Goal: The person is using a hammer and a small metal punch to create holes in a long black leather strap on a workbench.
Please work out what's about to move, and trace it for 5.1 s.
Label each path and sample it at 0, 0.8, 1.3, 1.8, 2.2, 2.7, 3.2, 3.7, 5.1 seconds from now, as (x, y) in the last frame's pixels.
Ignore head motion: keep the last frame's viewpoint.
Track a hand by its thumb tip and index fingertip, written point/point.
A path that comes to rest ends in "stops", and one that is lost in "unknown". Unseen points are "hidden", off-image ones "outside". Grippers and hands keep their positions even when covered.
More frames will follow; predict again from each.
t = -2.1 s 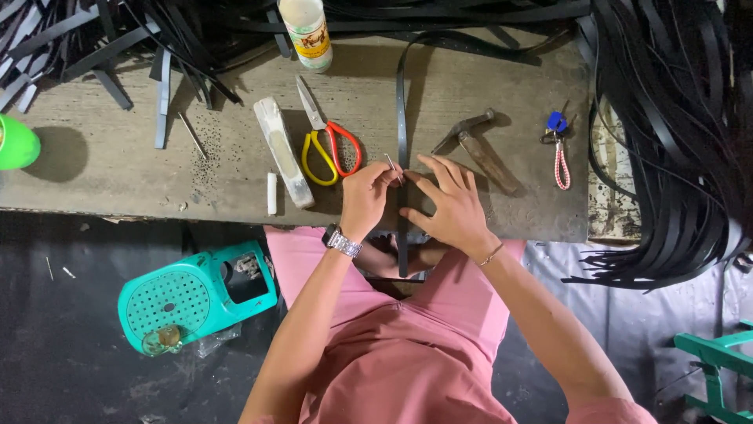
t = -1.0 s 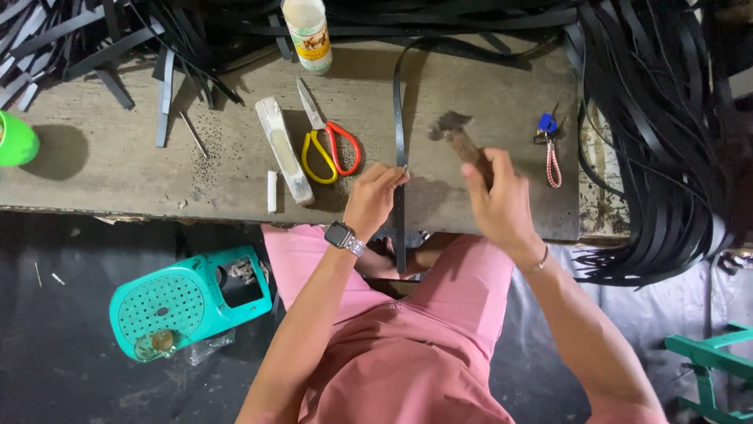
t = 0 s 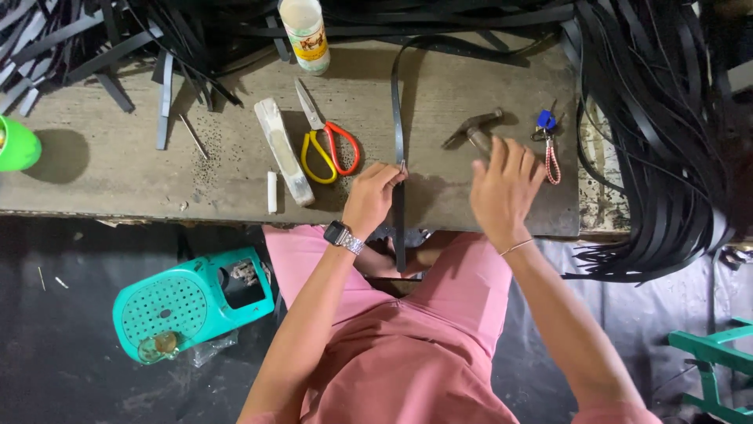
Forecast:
wooden-handled hammer: (484, 144) (491, 148) (491, 148) (487, 145) (462, 165) (439, 162) (485, 141) (485, 141) (485, 149)
thin metal punch: (402, 168) (387, 162) (392, 163) (401, 169) (403, 171) (403, 173) (400, 168) (373, 160) (397, 169)
left hand: (399, 175)/(404, 178) (386, 162)/(393, 166) (391, 165)/(397, 170) (394, 174)/(403, 177) (392, 177)/(404, 180) (392, 178)/(404, 182) (393, 175)/(404, 176) (368, 159)/(379, 165) (390, 175)/(400, 179)
right hand: (475, 161)/(488, 142) (400, 210)/(408, 180) (401, 210)/(411, 182) (477, 160)/(495, 143) (456, 176)/(466, 189) (431, 176)/(448, 188) (448, 167)/(449, 148) (398, 202)/(402, 168) (478, 162)/(496, 144)

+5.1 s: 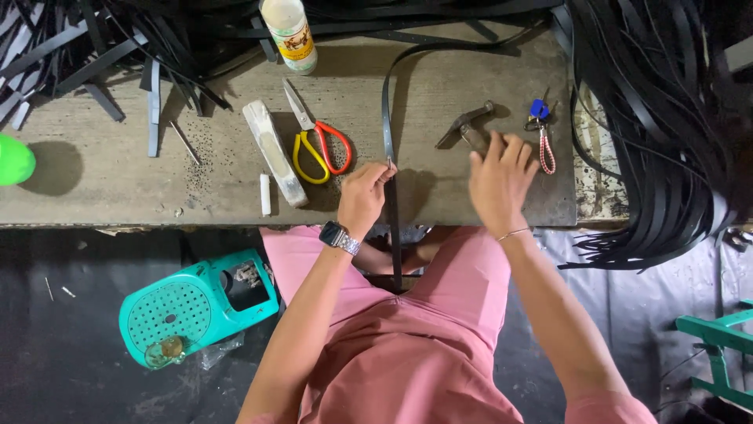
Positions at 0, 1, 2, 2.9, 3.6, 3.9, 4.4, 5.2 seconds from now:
wooden-handled hammer: (476, 140) (431, 149) (475, 135) (475, 135) (475, 135) (475, 133) (436, 160) (472, 138)
thin metal punch: (389, 165) (393, 163) (374, 157) (383, 161) (389, 164) (391, 163) stops
left hand: (383, 171)/(393, 174) (386, 171)/(394, 175) (373, 156)/(380, 164) (382, 163)/(388, 170) (384, 168)/(393, 174) stops
right hand: (471, 153)/(489, 135) (426, 174)/(443, 163) (391, 198)/(392, 162) (389, 200)/(395, 165) (390, 200)/(397, 162) (471, 153)/(491, 134) (442, 185)/(454, 187) (472, 155)/(486, 142)

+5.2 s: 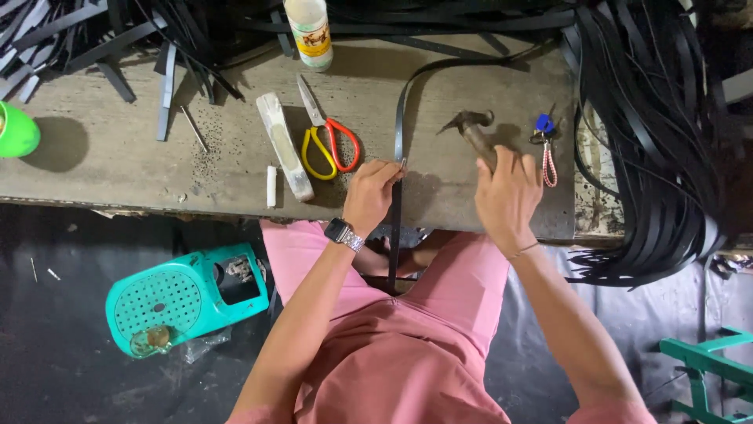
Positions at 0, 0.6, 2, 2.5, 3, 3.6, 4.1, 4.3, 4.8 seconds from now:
wooden-handled hammer: (480, 145) (481, 145) (481, 145) (481, 145) (474, 142) (464, 158) (480, 144) stops
thin metal punch: (402, 166) (384, 156) (393, 161) (399, 168) (398, 168) (402, 167) (400, 164) (401, 164) (378, 156)
left hand: (395, 171)/(404, 174) (382, 158)/(389, 161) (396, 165)/(400, 168) (399, 170)/(400, 173) (396, 171)/(398, 174) (399, 173)/(399, 176) (400, 171)/(399, 175) (400, 170)/(400, 175) (377, 157)/(384, 163)
right hand: (478, 161)/(493, 149) (392, 200)/(397, 169) (393, 211)/(409, 182) (420, 192)/(423, 166) (468, 159)/(483, 157) (452, 190)/(469, 181) (479, 163)/(492, 144) (423, 178)/(425, 154) (399, 199)/(404, 173)

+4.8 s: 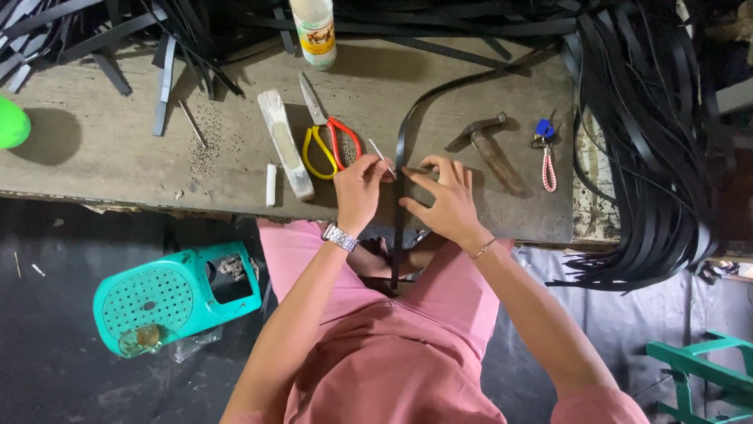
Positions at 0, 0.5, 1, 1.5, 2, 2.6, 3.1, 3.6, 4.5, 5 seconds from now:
wooden-handled hammer: (488, 151) (488, 151) (488, 151) (471, 162) (440, 172) (488, 143) stops
thin metal punch: (382, 159) (394, 163) (401, 172) (405, 171) (406, 176) (406, 169) (395, 160) (384, 158) (398, 162) (403, 169)
long black leather strap: (405, 121) (410, 125) (410, 125) (410, 125) (410, 125) (410, 125) (416, 121) (418, 123) stops
left hand: (381, 160)/(388, 166) (395, 166)/(399, 172) (396, 175)/(404, 178) (401, 174)/(406, 180) (402, 176)/(407, 180) (403, 176)/(403, 180) (396, 165)/(399, 169) (383, 158)/(389, 161) (399, 163)/(402, 167) (395, 173)/(404, 175)
right hand: (403, 203)/(408, 176) (403, 210)/(414, 186) (448, 175)/(458, 154) (465, 178)/(480, 191) (447, 188)/(469, 200) (444, 177)/(452, 150) (401, 197)/(409, 164) (401, 202)/(408, 165) (403, 207)/(407, 170) (444, 177)/(459, 152)

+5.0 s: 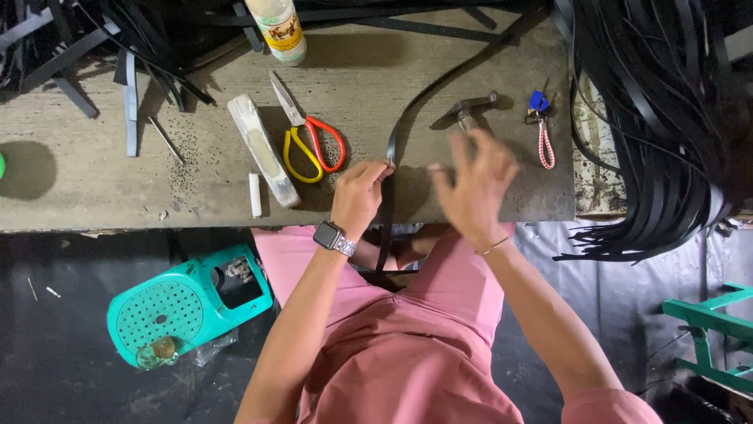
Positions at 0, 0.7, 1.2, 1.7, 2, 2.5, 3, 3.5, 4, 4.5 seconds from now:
wooden-handled hammer: (471, 127) (426, 170) (441, 159) (481, 133) stops
thin metal punch: (389, 164) (391, 167) (393, 162) (391, 164) (378, 154) (376, 157) (378, 158) (382, 159) stops
long black leather strap: (398, 121) (398, 121) (398, 121) (398, 121) (400, 122) (418, 130) (404, 120) stops
right hand: (433, 169)/(447, 140) (429, 195)/(445, 183) (435, 184)/(455, 174) (417, 175)/(427, 143) (380, 194)/(395, 158) (386, 205)/(399, 160) (387, 208)/(391, 154) (390, 215)/(391, 162) stops

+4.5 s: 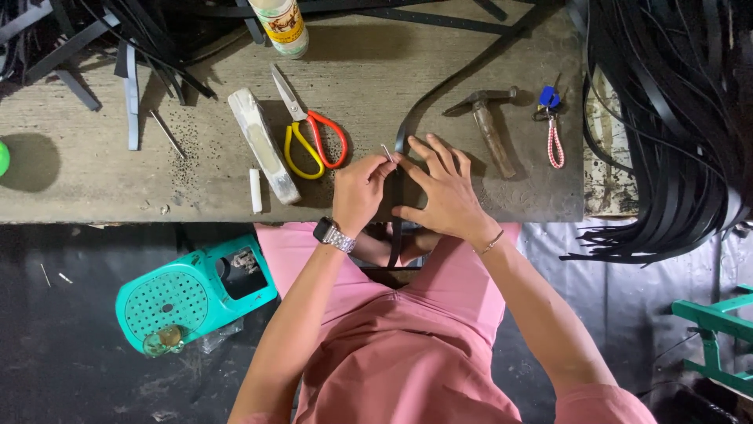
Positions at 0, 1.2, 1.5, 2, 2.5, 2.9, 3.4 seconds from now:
wooden-handled hammer: (488, 128) (434, 184) (444, 183) (487, 144) stops
thin metal punch: (389, 157) (400, 164) (400, 166) (399, 164) (387, 152) (337, 155) (333, 184)
long black leather strap: (408, 118) (409, 119) (409, 119) (409, 119) (407, 115) (407, 119) (470, 90)
left hand: (394, 162)/(392, 166) (397, 167)/(397, 172) (394, 168)/(396, 171) (396, 168)/(397, 168) (386, 162)/(390, 167) (344, 157)/(351, 154) (338, 187)/(344, 188)
right hand: (394, 214)/(397, 159) (439, 202)/(456, 190) (448, 198)/(467, 185) (490, 155)/(504, 132) (391, 195)/(399, 161) (390, 193)/(408, 156) (470, 148)/(479, 125)

